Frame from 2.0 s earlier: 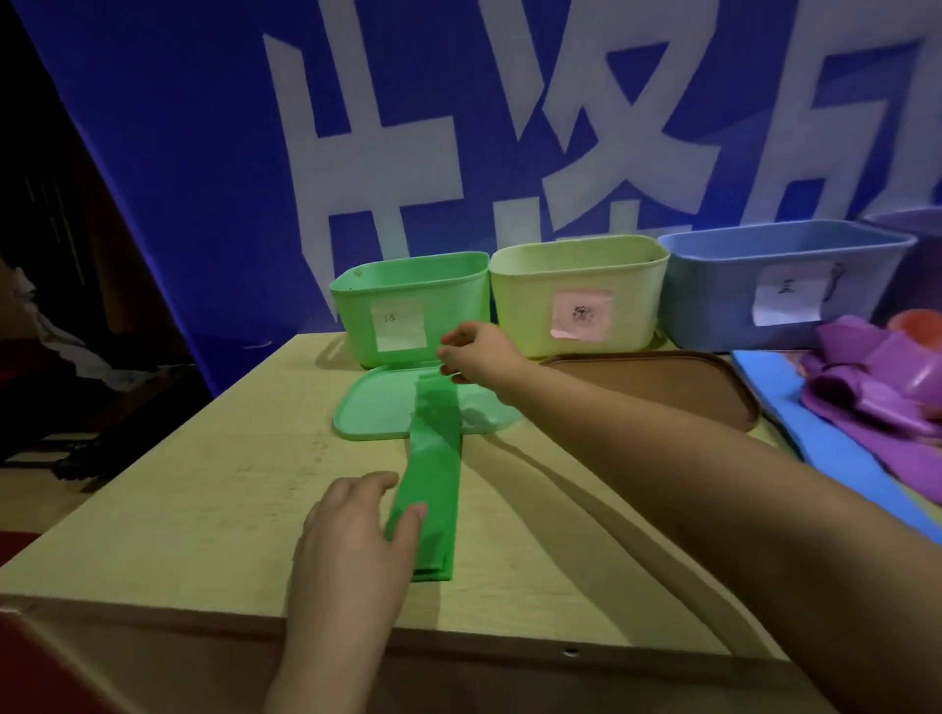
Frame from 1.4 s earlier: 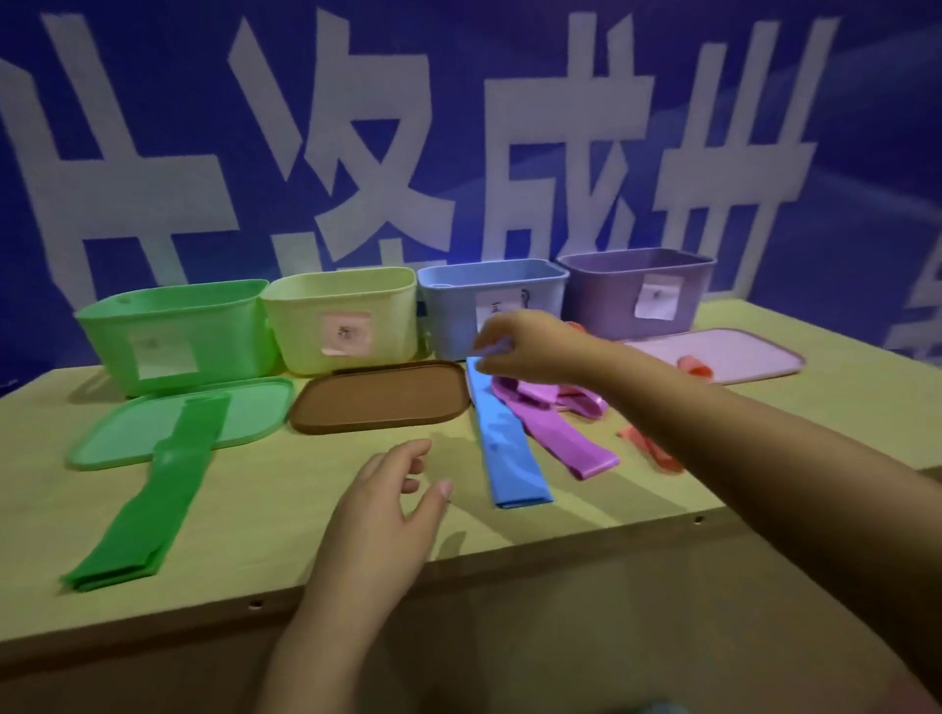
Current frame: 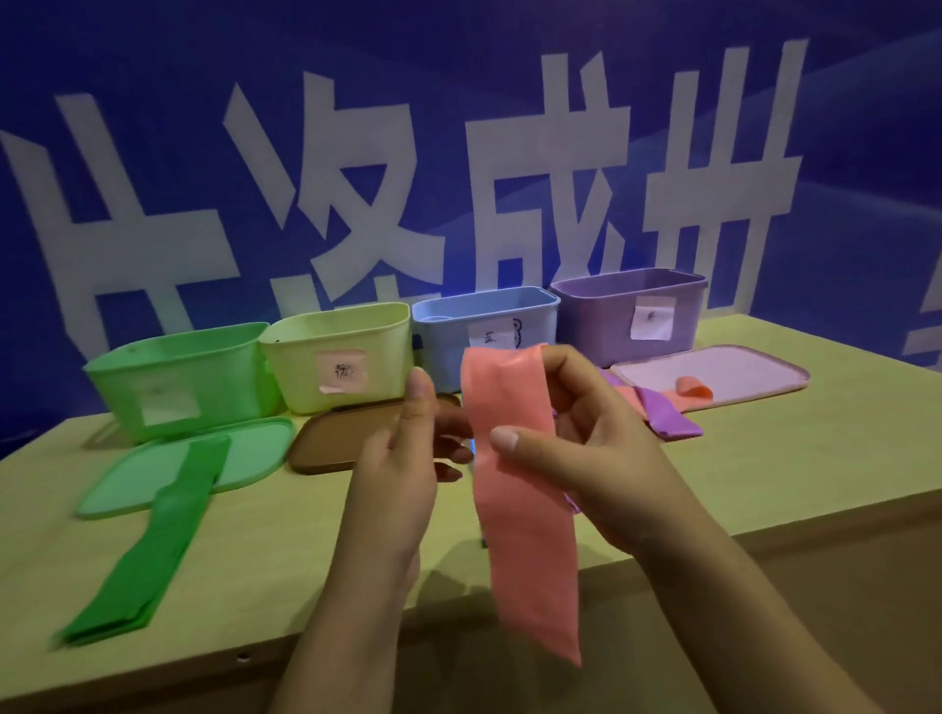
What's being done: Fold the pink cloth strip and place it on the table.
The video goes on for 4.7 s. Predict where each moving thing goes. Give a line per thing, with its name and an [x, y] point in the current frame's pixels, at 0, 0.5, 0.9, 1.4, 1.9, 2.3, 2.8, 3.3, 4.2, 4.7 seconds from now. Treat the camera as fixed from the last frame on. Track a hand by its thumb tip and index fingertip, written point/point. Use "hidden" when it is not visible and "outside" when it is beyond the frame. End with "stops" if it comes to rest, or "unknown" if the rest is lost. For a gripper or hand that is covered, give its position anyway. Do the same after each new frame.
pink cloth strip: [523, 493] [421, 524] [448, 522] [417, 489] [382, 480] [372, 467] [406, 455] [431, 494] [448, 523] [445, 530]
pink cloth strip: [670, 395] [670, 395] [670, 395] [670, 395] [670, 395] [670, 395] [670, 395] [670, 395] [588, 319] [508, 448]
left hand: [427, 373]/[491, 408] [468, 426]/[470, 416] [464, 431]/[475, 431] [425, 352]/[433, 341] [349, 295]/[354, 293] [314, 266]/[279, 255] [348, 330]/[375, 300] [399, 392]/[419, 357] [432, 436]/[454, 404] [472, 407]/[442, 372]
right hand: [491, 436]/[498, 373] [489, 448]/[501, 456] [486, 438]/[474, 416] [423, 574]/[390, 573] [410, 624]/[392, 617] [420, 639]/[401, 645] [466, 595]/[442, 590] [539, 361]/[526, 347] [599, 276]/[588, 276] [506, 343]/[507, 344]

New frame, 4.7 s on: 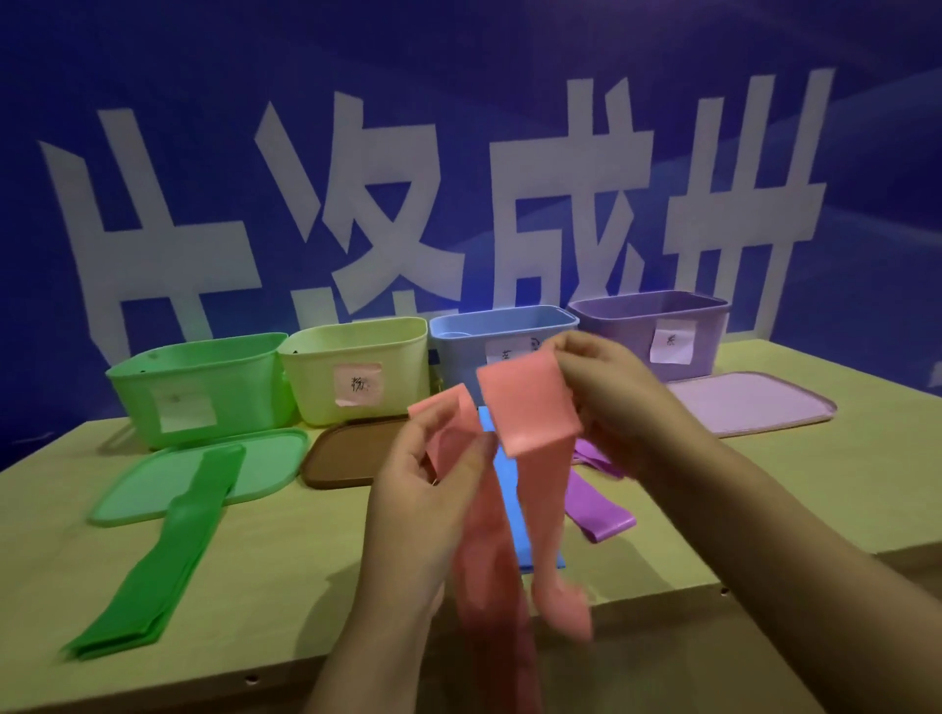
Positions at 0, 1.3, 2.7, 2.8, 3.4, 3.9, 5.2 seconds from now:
pink cloth strip: [483, 567] [463, 647] [459, 616] [464, 615] [472, 604] [481, 612] [468, 659]
pink cloth strip: [542, 478] [476, 666] [469, 633] [472, 628] [460, 607] [468, 605] [460, 696]
left hand: [500, 431]/[470, 394] [504, 473]/[525, 471] [455, 474]/[430, 402] [465, 485]/[483, 441] [451, 483]/[490, 452] [480, 501]/[493, 460] [488, 559]/[491, 517]
right hand: [534, 366]/[537, 368] [516, 431]/[513, 436] [507, 501]/[496, 483] [504, 493]/[494, 477] [495, 487]/[488, 472] [492, 496]/[485, 489] [493, 544]/[517, 541]

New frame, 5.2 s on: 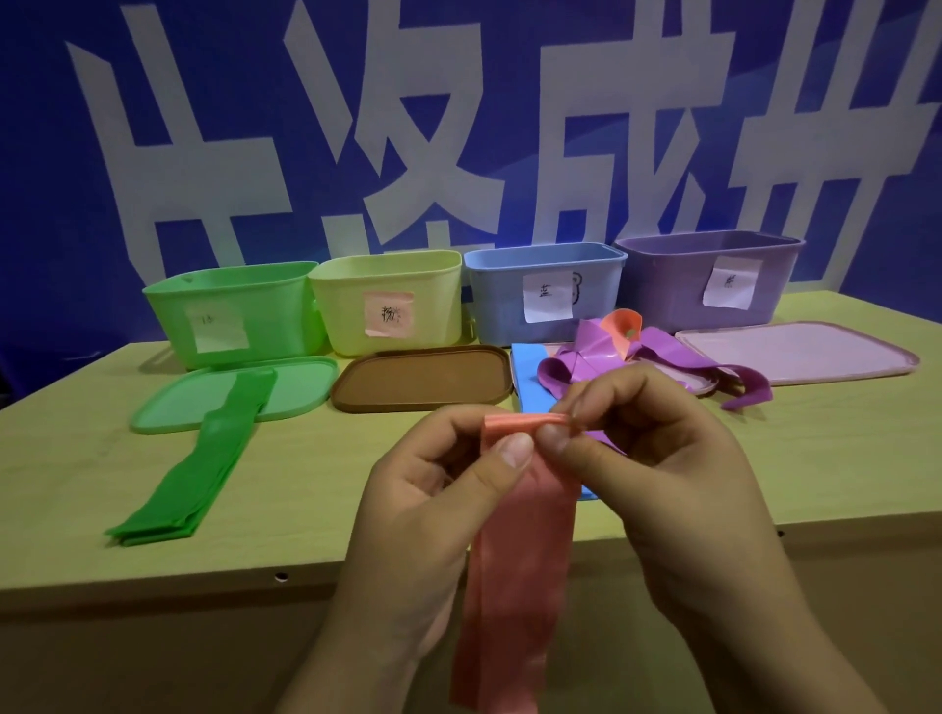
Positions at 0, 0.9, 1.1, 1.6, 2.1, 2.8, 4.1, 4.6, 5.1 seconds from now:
pink cloth strip: [508, 559] [553, 619] [523, 626] [507, 618] [524, 633] [516, 572] [479, 505] [443, 499] [419, 504]
pink cloth strip: [523, 562] [572, 620] [539, 626] [529, 624] [534, 637] [521, 572] [487, 505] [447, 499] [423, 504]
left hand: [536, 457]/[539, 418] [537, 449]/[564, 432] [528, 443]/[544, 420] [521, 457]/[540, 434] [529, 461]/[546, 443] [502, 423]/[523, 410] [452, 340]/[480, 334] [384, 281]/[406, 270] [354, 291]/[374, 282]
right hand: [538, 448]/[570, 441] [563, 557]/[575, 547] [547, 541]/[565, 539] [547, 518]/[560, 509] [563, 536]/[575, 554] [517, 650]/[539, 658] [501, 693]/[497, 683] [480, 711]/outside outside

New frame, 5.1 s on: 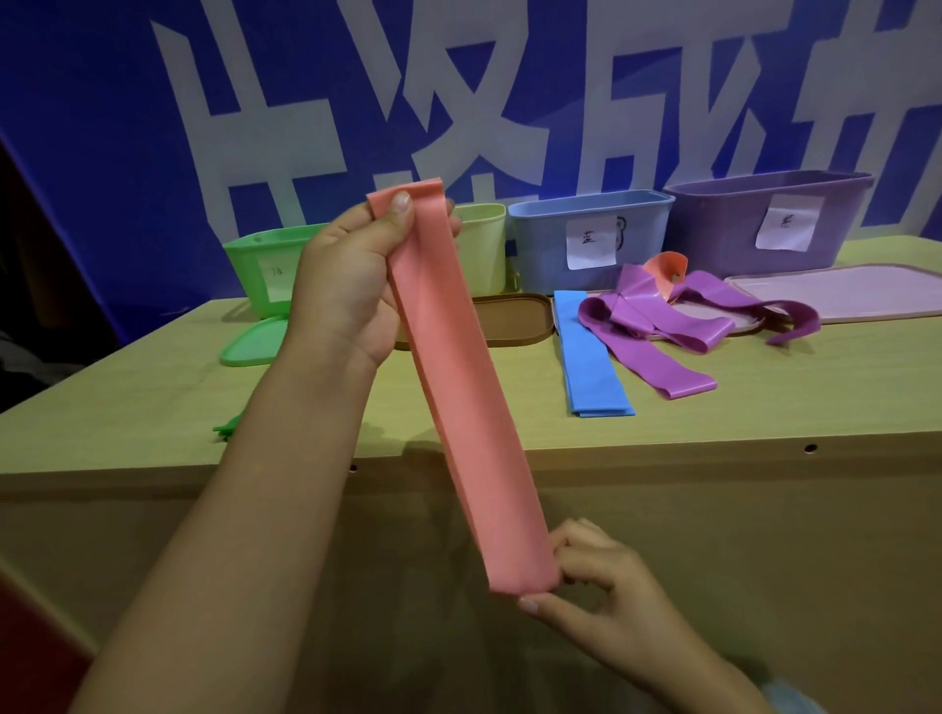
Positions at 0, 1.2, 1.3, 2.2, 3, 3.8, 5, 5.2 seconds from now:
pink cloth strip: [465, 390] [464, 369] [459, 354] [480, 372] [523, 432] [541, 420] [564, 458] [577, 508]
pink cloth strip: [468, 390] [464, 369] [459, 354] [480, 372] [523, 432] [541, 420] [564, 458] [577, 508]
pink cloth strip: [665, 269] [665, 269] [665, 269] [665, 269] [665, 269] [662, 270] [681, 230] [642, 314]
left hand: [409, 205]/[426, 199] [396, 161]/[416, 154] [392, 157]/[414, 151] [445, 172]/[476, 171] [495, 277]/[525, 268] [537, 311]/[554, 311] [524, 379]/[554, 345] [558, 383]/[587, 392]
right hand: [515, 597]/[542, 601] [550, 565]/[560, 568] [536, 572]/[544, 575] [507, 561]/[511, 565] [645, 486]/[613, 454] [668, 291]/[675, 297] [726, 166]/[714, 151] [702, 258]/[685, 223]

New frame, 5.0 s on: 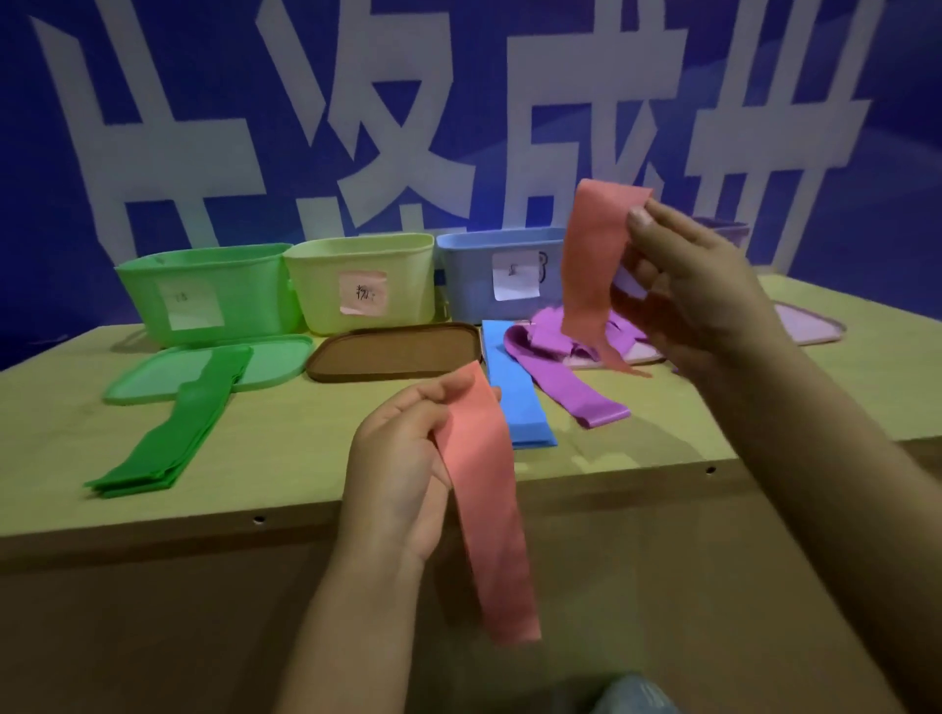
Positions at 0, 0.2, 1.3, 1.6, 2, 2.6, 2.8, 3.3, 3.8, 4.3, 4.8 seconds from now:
pink cloth strip: [489, 501] [501, 555] [483, 646] [435, 652] [453, 601] [499, 641] [501, 643] [504, 650] [503, 664] [495, 668] [460, 601]
pink cloth strip: [489, 501] [501, 555] [483, 646] [435, 652] [453, 601] [499, 641] [501, 643] [504, 650] [503, 664] [495, 668] [460, 601]
pink cloth strip: [593, 272] [560, 359] [508, 527] [561, 491] [584, 663] [505, 663] [503, 653] [506, 661] [501, 674] [497, 678] [458, 613]
left hand: [448, 418]/[477, 384] [480, 425]/[510, 431] [500, 532]/[504, 493] [444, 503]/[466, 496] [428, 513]/[457, 459] [482, 527]/[517, 489] [506, 518]/[523, 486] [473, 522]/[515, 492] [497, 534]/[510, 492] [483, 558]/[498, 514] [479, 446]/[482, 394]
right hand: [628, 218]/[618, 202] [609, 304]/[593, 270] [557, 479]/[536, 490] [691, 415]/[666, 425] [562, 482]/[533, 472] [512, 525]/[518, 522] [518, 515]/[521, 517] [515, 514]/[524, 515] [513, 517]/[516, 510] [519, 526]/[539, 521] [469, 570]/[531, 434]

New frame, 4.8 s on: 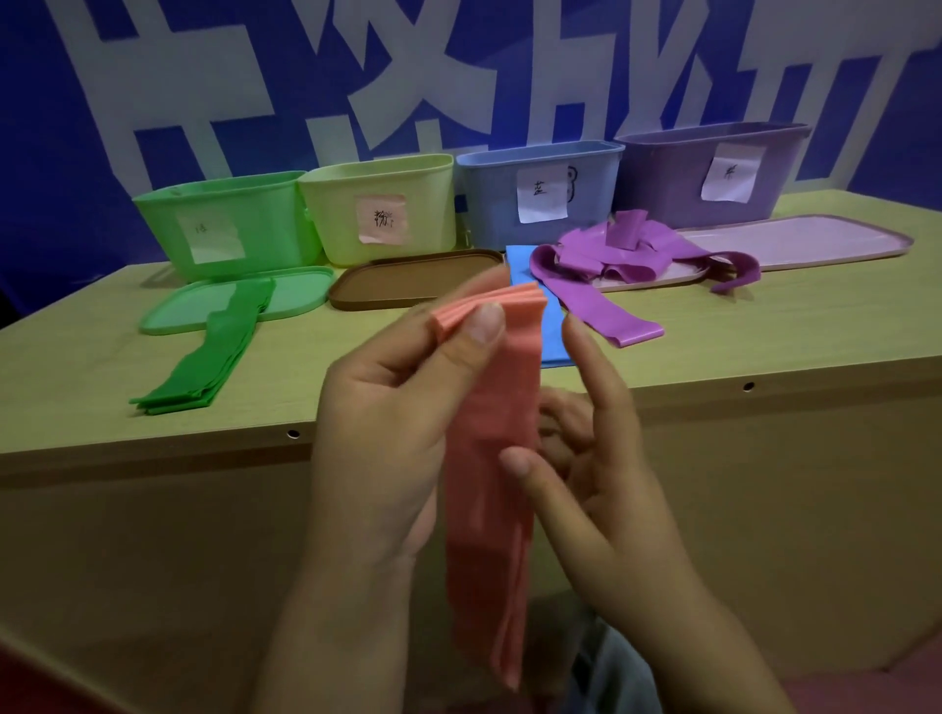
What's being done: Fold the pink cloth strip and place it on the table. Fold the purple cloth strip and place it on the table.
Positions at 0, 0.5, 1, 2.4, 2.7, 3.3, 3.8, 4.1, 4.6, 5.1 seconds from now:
pink cloth strip: hidden hidden [473, 406] [391, 228] [392, 198] [420, 268] [417, 274] [426, 238] stops
pink cloth strip: hidden hidden [473, 406] [391, 228] [392, 198] [420, 268] [417, 274] [426, 238] stops
pink cloth strip: hidden hidden [476, 409] [394, 231] [395, 198] [420, 268] [417, 274] [426, 238] stops
purple cloth strip: [704, 255] [704, 255] [704, 255] [704, 255] [704, 255] [704, 255] [704, 255] [704, 255] [690, 249] [714, 183]
left hand: [508, 327]/[510, 276] [498, 255]/[504, 232] [458, 231]/[480, 218] [377, 114]/[385, 128] [387, 134]/[386, 138] [435, 242]/[430, 249] [439, 252]/[430, 234] [483, 235]/[481, 210] [529, 296]/[522, 256] [515, 275]/[511, 235]
right hand: [498, 453]/[563, 316] [476, 441]/[458, 433] [448, 464]/[418, 433] [414, 385]/[392, 345] [409, 348]/[427, 318] [405, 345]/[407, 347] [389, 374]/[398, 351] [467, 328]/[476, 304] [714, 279]/[740, 271] [742, 130]/[768, 87]

